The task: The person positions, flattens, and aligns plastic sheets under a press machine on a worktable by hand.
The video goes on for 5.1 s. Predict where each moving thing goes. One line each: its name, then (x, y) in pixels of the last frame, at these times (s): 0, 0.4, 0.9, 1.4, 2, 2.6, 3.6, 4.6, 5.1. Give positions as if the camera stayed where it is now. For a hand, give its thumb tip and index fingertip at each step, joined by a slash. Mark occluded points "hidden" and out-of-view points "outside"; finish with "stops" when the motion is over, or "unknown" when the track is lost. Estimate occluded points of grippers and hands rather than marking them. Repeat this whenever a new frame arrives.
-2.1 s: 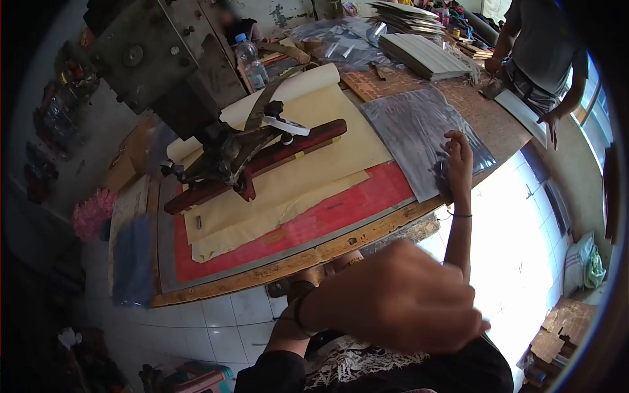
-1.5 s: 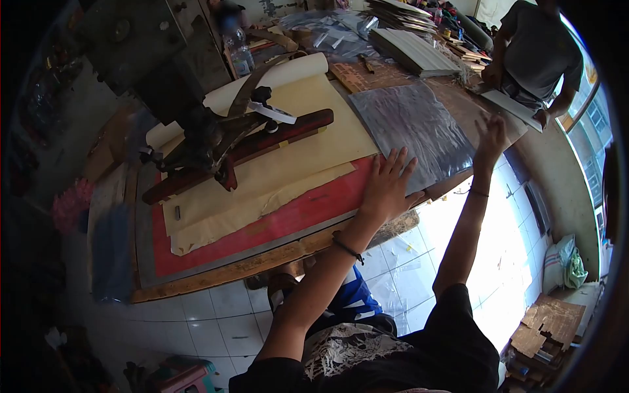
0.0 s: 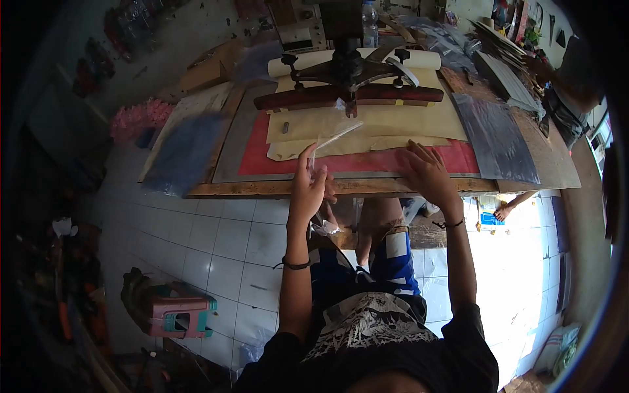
clear plastic sheet: (362, 177) (366, 185) (355, 172) (351, 162) (351, 161) (353, 159) (345, 161) (349, 158) (347, 156)
left hand: (325, 168)/(316, 148) (332, 157)/(335, 137) (335, 146)/(315, 126) (322, 138)/(309, 120) (323, 136)/(308, 119) (320, 135)/(306, 121) (295, 141)/(295, 129) (287, 151)/(271, 127) (283, 152)/(279, 138)
right hand: (403, 171)/(402, 152) (401, 160)/(400, 145) (387, 139)/(390, 124) (375, 146)/(382, 121) (379, 136)/(381, 123) (382, 131)/(384, 124) (390, 130)/(389, 125) (412, 166)/(417, 151) (411, 166)/(414, 154)

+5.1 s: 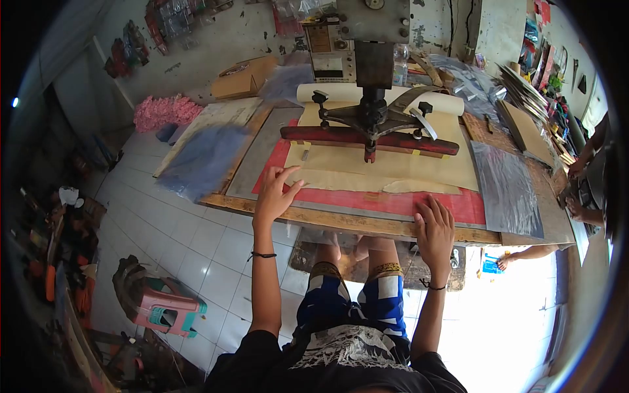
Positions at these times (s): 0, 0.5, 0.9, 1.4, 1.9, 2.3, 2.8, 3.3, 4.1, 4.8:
left hand: (298, 182)/(296, 168) (303, 186)/(302, 173) (301, 182)/(302, 169) (293, 176)/(293, 172) (286, 173)/(283, 180) (287, 175)/(283, 184) stops

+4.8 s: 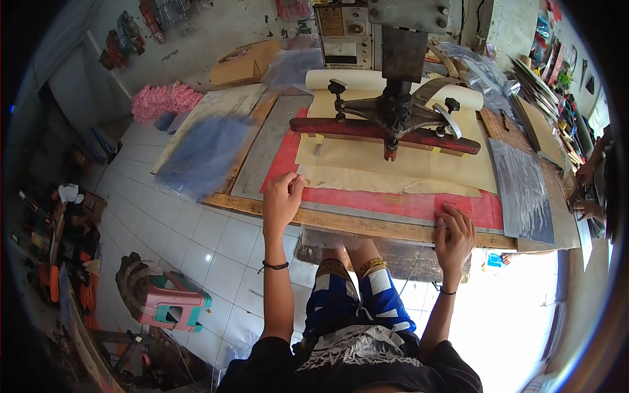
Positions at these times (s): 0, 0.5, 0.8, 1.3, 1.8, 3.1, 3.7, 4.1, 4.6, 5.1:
clear plastic sheet: (374, 203) (372, 201) (374, 205) (376, 202) (373, 200) (393, 205) (403, 214) (404, 224) (400, 222) (382, 206)
left hand: (302, 177)/(296, 185) (301, 179)/(296, 186) (306, 179)/(303, 178) (310, 180)/(308, 175) (308, 182)/(307, 178) (371, 184)/(375, 167) (414, 187)/(409, 180) (419, 205)/(416, 192) (398, 199)/(397, 192) (347, 164)/(347, 152)
right hand: (443, 220)/(442, 215) (443, 221)/(442, 218) (439, 219)/(442, 216) (400, 200)/(407, 178) (418, 198)/(419, 178) (439, 185)/(441, 163) (443, 190)/(440, 187) (448, 176)/(439, 179) (436, 187)/(436, 188) (436, 169)/(435, 165)

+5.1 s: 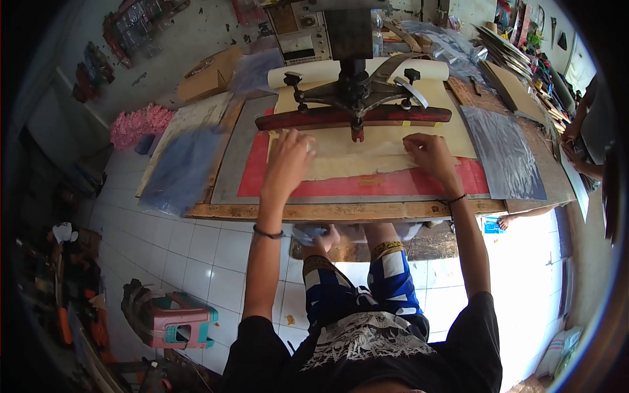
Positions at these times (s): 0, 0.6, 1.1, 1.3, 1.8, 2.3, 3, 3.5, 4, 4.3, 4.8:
clear plastic sheet: (358, 189) (365, 191) (358, 190) (358, 179) (355, 175) (356, 174) (354, 175) (350, 170) (348, 170) (348, 170) (353, 174)
left hand: (315, 153)/(313, 141) (355, 169)/(349, 149) (321, 162)/(311, 145) (321, 155)/(309, 138) (320, 147)/(307, 129) unknown
right hand: (407, 143)/(406, 139) (365, 174)/(368, 151) (404, 167)/(411, 145) (401, 157)/(407, 138) (385, 148)/(386, 132) (387, 147)/(388, 128) (388, 149)/(389, 128) (390, 150)/(391, 133) (392, 153)/(393, 136) (397, 158)/(398, 142) (430, 189)/(430, 185)

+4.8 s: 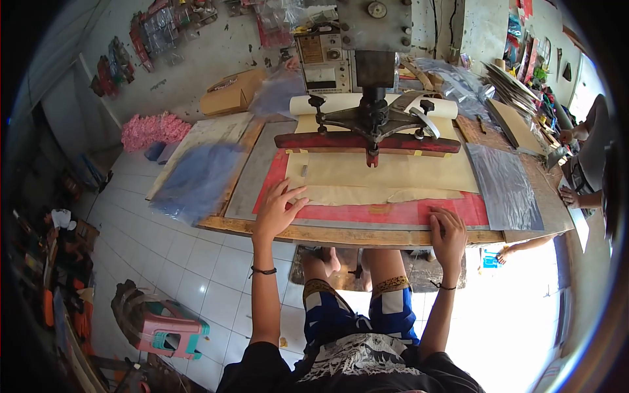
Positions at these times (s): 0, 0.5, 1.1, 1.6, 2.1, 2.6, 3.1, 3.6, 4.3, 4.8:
right hand: (435, 218)/(435, 214) (436, 215)/(435, 215) (437, 216)/(436, 216) (438, 215)/(436, 215) (438, 216)/(437, 215) (438, 222)/(437, 224) (434, 238)/(434, 234) (435, 242)/(434, 236) (431, 249)/(432, 239) (432, 247)/(430, 239)

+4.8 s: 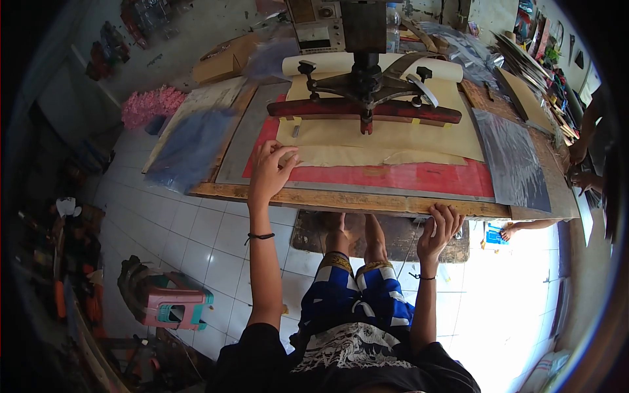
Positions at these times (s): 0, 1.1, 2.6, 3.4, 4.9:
clear plastic sheet: (358, 165) (358, 165) (358, 165) (348, 168) (356, 187)
left hand: (297, 157)/(295, 148) (292, 156)/(293, 148) (293, 158)/(292, 147) (288, 156)/(291, 147) (346, 169)/(338, 156)
right hand: (431, 218)/(429, 208) (429, 218)/(429, 209) (404, 185)/(411, 165) (384, 169)/(381, 151) (401, 178)/(402, 164)

